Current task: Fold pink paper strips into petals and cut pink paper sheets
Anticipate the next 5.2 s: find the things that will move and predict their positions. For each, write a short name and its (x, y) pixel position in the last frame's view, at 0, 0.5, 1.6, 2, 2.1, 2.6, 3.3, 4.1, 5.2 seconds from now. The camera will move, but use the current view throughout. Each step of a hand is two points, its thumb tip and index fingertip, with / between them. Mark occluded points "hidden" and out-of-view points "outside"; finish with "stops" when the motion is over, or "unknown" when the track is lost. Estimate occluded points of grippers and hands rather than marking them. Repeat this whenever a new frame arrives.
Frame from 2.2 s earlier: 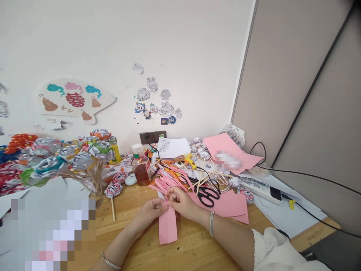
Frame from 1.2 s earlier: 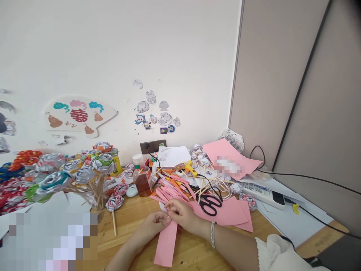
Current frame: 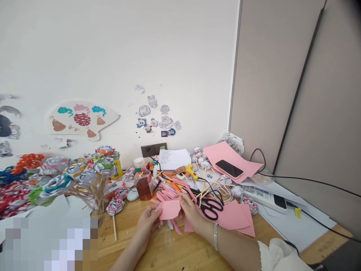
pink paper strip petal: (170, 209) (171, 213) (171, 229) (169, 232) (170, 233) (169, 235) (170, 234) (174, 229) (163, 200)
left hand: (164, 207)/(161, 212) (171, 213)/(169, 210) (169, 211)/(169, 217) (169, 212)/(170, 212) (170, 212)/(170, 211) (169, 212)/(170, 214) (169, 215)/(170, 217) (170, 215)/(169, 223) (165, 208)/(164, 218)
right hand: (179, 198)/(174, 200) (177, 199)/(177, 210) (172, 212)/(173, 218) (170, 215)/(173, 222) (170, 215)/(172, 222) (171, 215)/(175, 224) (170, 216)/(175, 224) (172, 214)/(172, 220) (174, 212)/(167, 212)

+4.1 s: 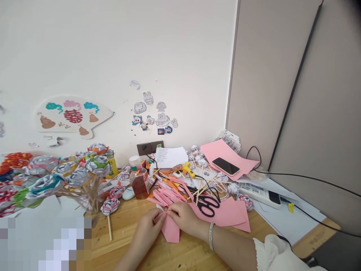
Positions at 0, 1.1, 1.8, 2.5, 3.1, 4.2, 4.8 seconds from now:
pink paper strip petal: (170, 227) (159, 198) (161, 200) (164, 199) (163, 202) (164, 203) (161, 207)
left hand: (166, 214)/(166, 222) (162, 207)/(160, 216) (165, 208)/(161, 218) (169, 212)/(168, 217) stops
right hand: (169, 212)/(169, 218) (170, 211)/(163, 211) (166, 214)/(163, 217) (169, 209)/(166, 210) (170, 209)/(168, 211) (171, 207)/(168, 200) (169, 210)/(168, 213)

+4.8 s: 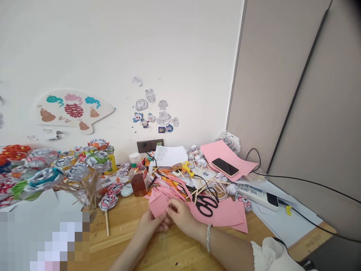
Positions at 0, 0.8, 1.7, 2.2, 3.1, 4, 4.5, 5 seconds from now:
pink paper strip petal: (160, 205) (162, 203) (164, 205) (164, 207) (164, 209) (168, 212) stops
left hand: (169, 211)/(167, 215) (156, 200)/(156, 200) (155, 202)/(156, 200) (159, 202)/(158, 206) (160, 204)/(158, 207) (166, 207)/(163, 211) (164, 207)/(161, 214) (163, 206)/(161, 211)
right hand: (167, 208)/(166, 211) (170, 200)/(165, 201) (171, 200)/(166, 197) (172, 200)/(167, 200) (169, 203)/(167, 206) (166, 206)/(167, 210) stops

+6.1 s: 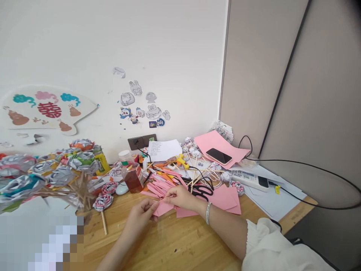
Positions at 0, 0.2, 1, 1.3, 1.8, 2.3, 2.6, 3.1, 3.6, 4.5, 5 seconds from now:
pink paper strip petal: (164, 207) (164, 205) (165, 203) (164, 203) (166, 206) (166, 216) (155, 198) (160, 196) (160, 197) (161, 201) (160, 203)
left hand: (160, 202)/(156, 211) (159, 202)/(152, 212) (158, 204)/(156, 212) (157, 204)/(154, 213) (160, 208)/(155, 217) (165, 212)/(164, 218) (160, 202)/(157, 204) (152, 196)/(152, 195) (149, 198)/(151, 195) (157, 202)/(159, 199) (159, 202)/(162, 200)
right hand: (163, 200)/(165, 202) (165, 196)/(168, 199) (171, 192)/(172, 194) (171, 192)/(171, 193) (172, 192)/(173, 194) (167, 197)/(165, 199) (162, 202)/(162, 199) (168, 194)/(167, 197) (168, 193)/(162, 190) (168, 197)/(159, 198) (165, 201)/(159, 195)

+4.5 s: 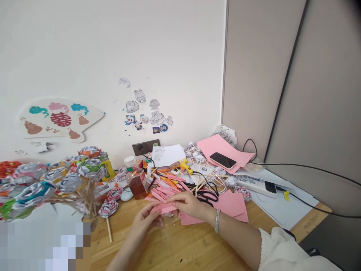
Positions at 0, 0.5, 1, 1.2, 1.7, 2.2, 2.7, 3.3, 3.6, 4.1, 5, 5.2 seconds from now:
left hand: (162, 209)/(163, 205) (164, 208)/(167, 207) (165, 208)/(164, 213) (166, 209)/(165, 214) (164, 209)/(161, 215) (162, 207)/(158, 214) (160, 207)/(158, 212) (165, 209)/(163, 213) (165, 211)/(163, 212) (165, 211)/(164, 206) stops
right hand: (172, 203)/(163, 204) (170, 207)/(164, 202) (169, 209)/(168, 210) (168, 209)/(169, 211) (168, 210)/(169, 211) (172, 206)/(171, 210) (173, 206)/(175, 211) (170, 211)/(169, 214) (171, 209)/(166, 209) (171, 211)/(166, 210) (169, 214)/(178, 215) (168, 215)/(176, 221)

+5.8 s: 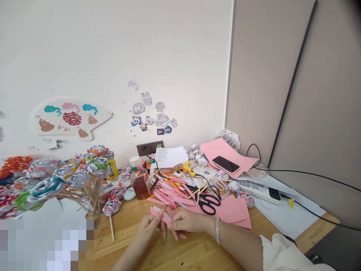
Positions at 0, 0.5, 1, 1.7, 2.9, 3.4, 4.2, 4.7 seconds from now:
pink paper strip petal: (163, 218) (162, 220) (163, 219) (163, 221) (162, 221) (169, 202) (181, 187) (182, 183)
left hand: (166, 211)/(168, 235) (171, 216)/(173, 244) unknown
right hand: (168, 225)/(176, 239) (168, 231)/(177, 243) (167, 230)/(177, 241) (167, 232)/(177, 244) (167, 230)/(176, 243) (173, 203)/(174, 213) (182, 189)/(183, 197) (184, 188)/(180, 188)

